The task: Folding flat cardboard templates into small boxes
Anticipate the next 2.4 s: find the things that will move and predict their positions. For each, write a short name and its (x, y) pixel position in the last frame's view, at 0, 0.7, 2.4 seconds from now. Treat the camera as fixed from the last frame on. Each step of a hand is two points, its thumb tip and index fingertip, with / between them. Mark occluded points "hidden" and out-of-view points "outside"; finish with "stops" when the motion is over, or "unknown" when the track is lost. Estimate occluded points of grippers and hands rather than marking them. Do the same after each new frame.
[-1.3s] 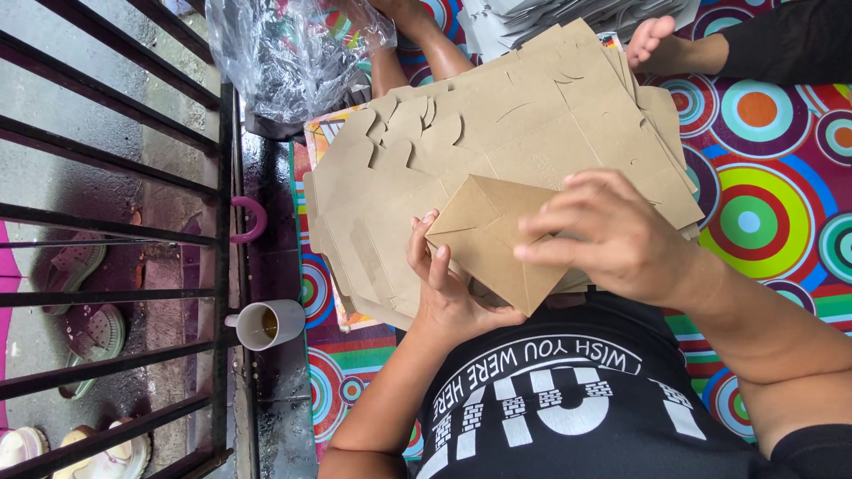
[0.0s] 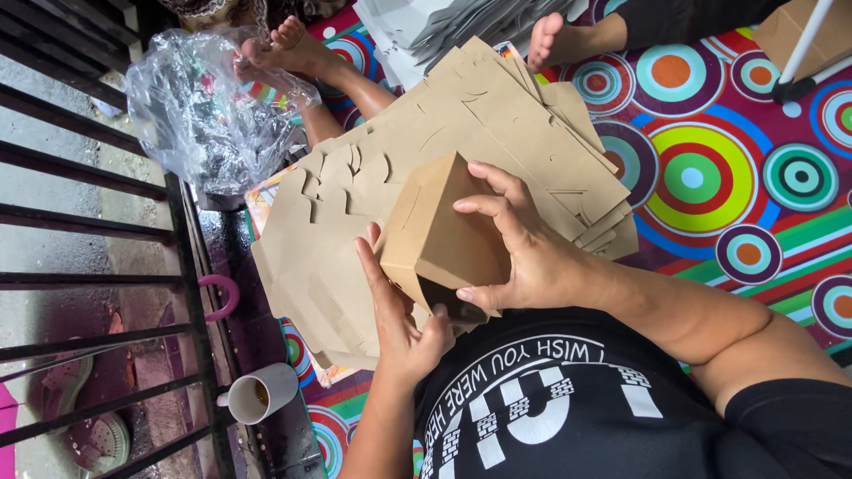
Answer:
left hand: (440, 305)/(354, 244) (451, 292)/(363, 236) (512, 303)/(489, 244)
right hand: (464, 300)/(459, 205) (464, 293)/(459, 203) outside

